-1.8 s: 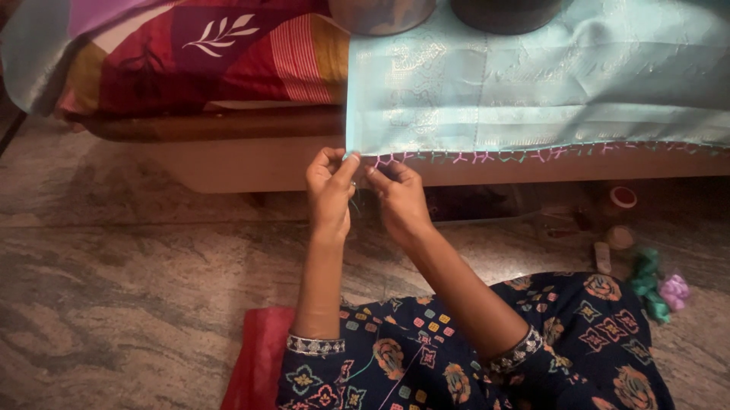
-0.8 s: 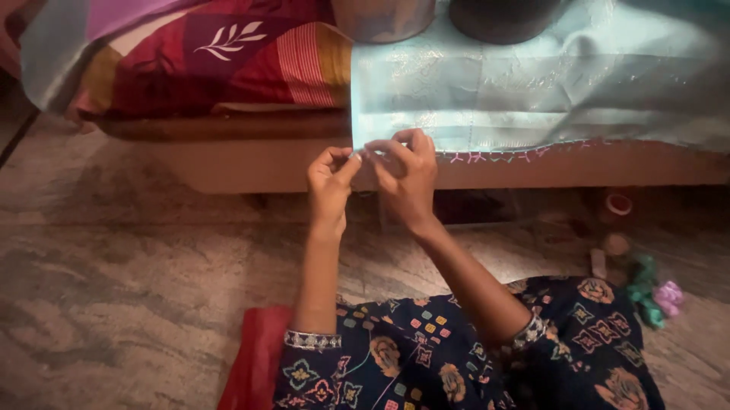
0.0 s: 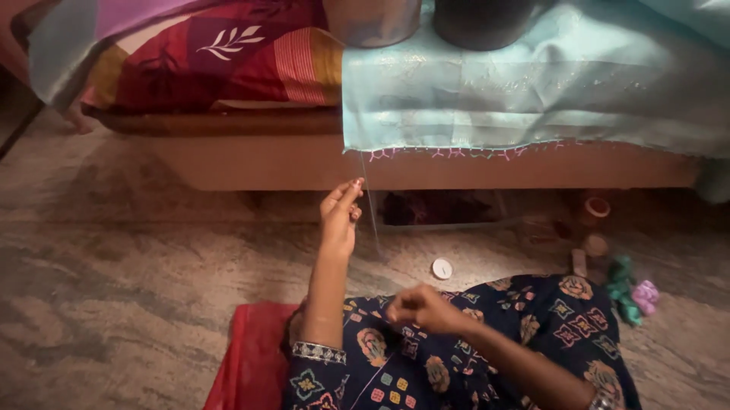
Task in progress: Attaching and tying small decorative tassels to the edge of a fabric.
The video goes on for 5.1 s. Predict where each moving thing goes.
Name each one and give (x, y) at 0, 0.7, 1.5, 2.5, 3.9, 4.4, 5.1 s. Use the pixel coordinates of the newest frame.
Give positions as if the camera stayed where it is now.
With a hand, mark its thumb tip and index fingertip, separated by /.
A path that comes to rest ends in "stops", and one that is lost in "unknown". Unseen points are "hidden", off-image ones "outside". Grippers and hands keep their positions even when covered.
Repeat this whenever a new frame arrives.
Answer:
teal thread with needle: (371, 211) (381, 216) (346, 159) (356, 156) (351, 182) (344, 209) (361, 218)
light blue satin fabric: (522, 89) (522, 89) (522, 89) (522, 89) (507, 95) (502, 89) (502, 89)
left hand: (356, 186)/(358, 182) (344, 202)/(340, 205) (249, 317)/(253, 325) (272, 326)/(266, 337) (349, 151)/(348, 155) (337, 156)/(339, 155) (247, 186)/(245, 181)
right hand: (393, 316)/(391, 315) (422, 308)/(417, 310) (375, 152)/(374, 151) (369, 151)/(368, 152) (358, 167)/(356, 162) (377, 245)/(371, 239) (475, 231)/(468, 235)

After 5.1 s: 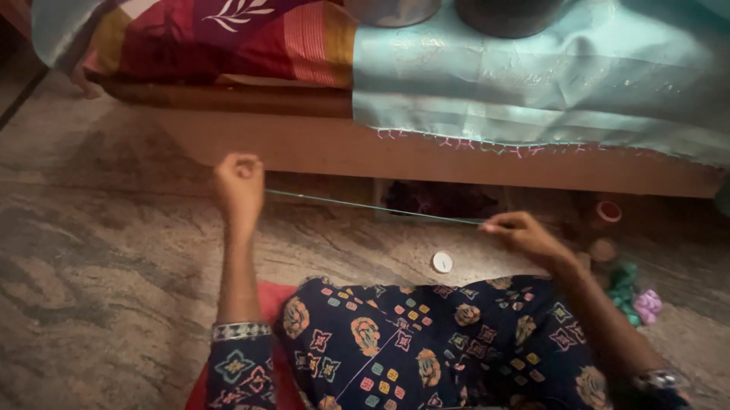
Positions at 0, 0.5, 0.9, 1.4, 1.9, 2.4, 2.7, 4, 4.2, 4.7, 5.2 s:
teal thread with needle: (371, 207) (426, 212) (443, 203) (370, 182) (351, 183) (346, 180) (349, 175) (354, 155) (356, 162) (373, 170) (439, 182)
light blue satin fabric: (530, 82) (530, 82) (530, 82) (530, 82) (510, 94) (516, 81) (523, 77) (529, 75) (529, 77) (532, 81) (545, 82)
left hand: (256, 167)/(254, 162) (318, 172)/(314, 169) (327, 158)/(325, 158) (345, 125)/(339, 106) (351, 123)/(351, 121) (358, 127)/(359, 129) (358, 131)/(356, 130) (355, 132)/(354, 138) (355, 131)/(351, 138) (355, 133)/(356, 136) (359, 192)/(357, 195)
right hand: (489, 228)/(481, 232) (557, 204)/(554, 201) (592, 223)/(591, 220) (452, 211)/(447, 201) (392, 177)/(389, 173) (374, 150)/(374, 141) (373, 147)/(376, 147) (371, 143)/(373, 139) (382, 151)/(386, 150) (388, 133)/(385, 132) (519, 259)/(525, 255)

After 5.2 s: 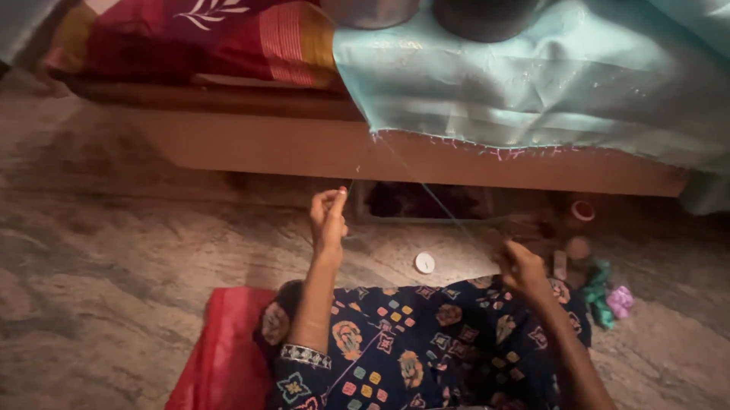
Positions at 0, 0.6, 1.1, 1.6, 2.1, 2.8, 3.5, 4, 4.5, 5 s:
teal thread with needle: (420, 182) (461, 183) (465, 196) (451, 194) (358, 168) (340, 182) (345, 186) stops
light blue satin fabric: (519, 85) (523, 84) (532, 88) (525, 90) (498, 90) stops
left hand: (341, 193)/(340, 195) (373, 146)/(379, 143) (386, 132)/(391, 131) (375, 142)/(375, 140) (356, 178)/(354, 176) (331, 212)/(327, 212) (335, 214)/(333, 216) (328, 220)/(326, 219) stops
right hand: (498, 256)/(503, 252) (587, 290)/(597, 289) (601, 325)/(608, 325) (595, 323)/(602, 325) (437, 201)/(436, 195) (357, 183)/(351, 180) (358, 212)/(351, 208) (355, 210)/(351, 203) (368, 196)/(365, 193) (366, 196)/(358, 192)

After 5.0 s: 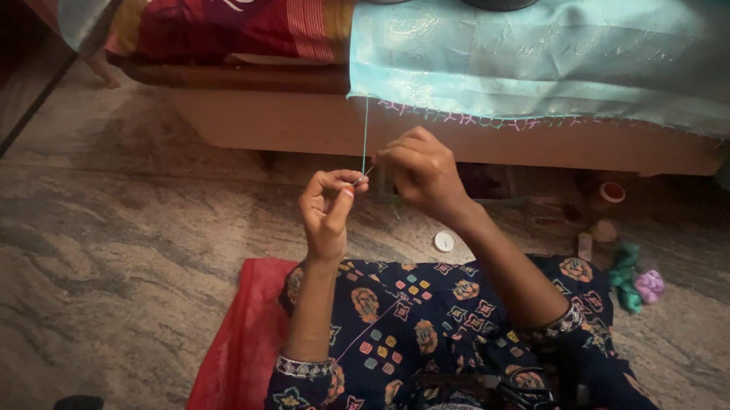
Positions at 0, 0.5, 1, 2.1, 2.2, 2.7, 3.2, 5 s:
teal thread with needle: (365, 157) (365, 160) (366, 160) (366, 157) (366, 157) (369, 152) (369, 152) (359, 204)
left hand: (349, 186)/(347, 189) (349, 188)/(347, 189) (351, 188)/(350, 190) (358, 194)/(356, 191) (359, 194)/(357, 193) (362, 195)/(359, 196) (361, 191)/(361, 191) (356, 119)/(352, 123)

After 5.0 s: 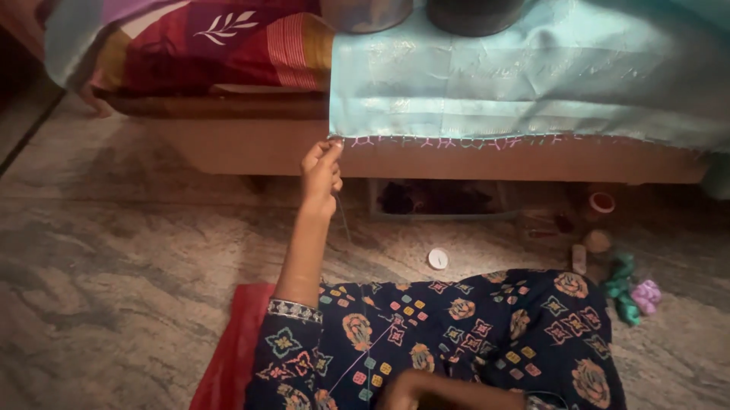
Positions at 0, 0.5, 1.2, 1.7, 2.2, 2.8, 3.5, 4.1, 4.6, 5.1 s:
teal thread with needle: (346, 225) (345, 155) (350, 144) (360, 141) (366, 131) (353, 147) (341, 150) (350, 140) (368, 135) (356, 136)
left hand: (339, 143)/(336, 148) (343, 156)/(342, 161) (343, 134)/(344, 149) (355, 136)/(354, 139) (360, 133)/(361, 133) (341, 147)/(340, 137) (336, 153)/(336, 153) (344, 120)/(357, 142) (363, 135)/(364, 133) (357, 131)/(356, 130)

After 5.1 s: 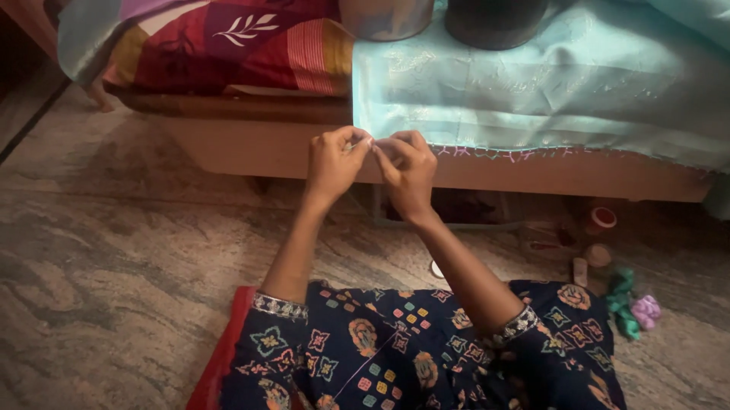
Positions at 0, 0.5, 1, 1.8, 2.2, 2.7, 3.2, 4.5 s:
teal thread with needle: (367, 143) (354, 155) (356, 155) (369, 163) (364, 142) (368, 151) stops
black-handled scissors: hidden hidden hidden outside outside (491, 338) (464, 207) (455, 183)
light blue satin fabric: (529, 91) (523, 109) stops
left hand: (368, 138)/(368, 138) (341, 157)/(340, 155) (352, 157)/(349, 159) (366, 139)/(366, 136) (360, 125)/(357, 125) (360, 145)/(359, 147) (359, 154)/(355, 157) (363, 160)/(364, 161)
right hand: (375, 148)/(376, 141) (377, 157)/(379, 158) (375, 149)/(373, 149) (483, 365)/(481, 361) outside (533, 366)/(525, 357) (475, 249)/(505, 243) (468, 222)/(494, 217)

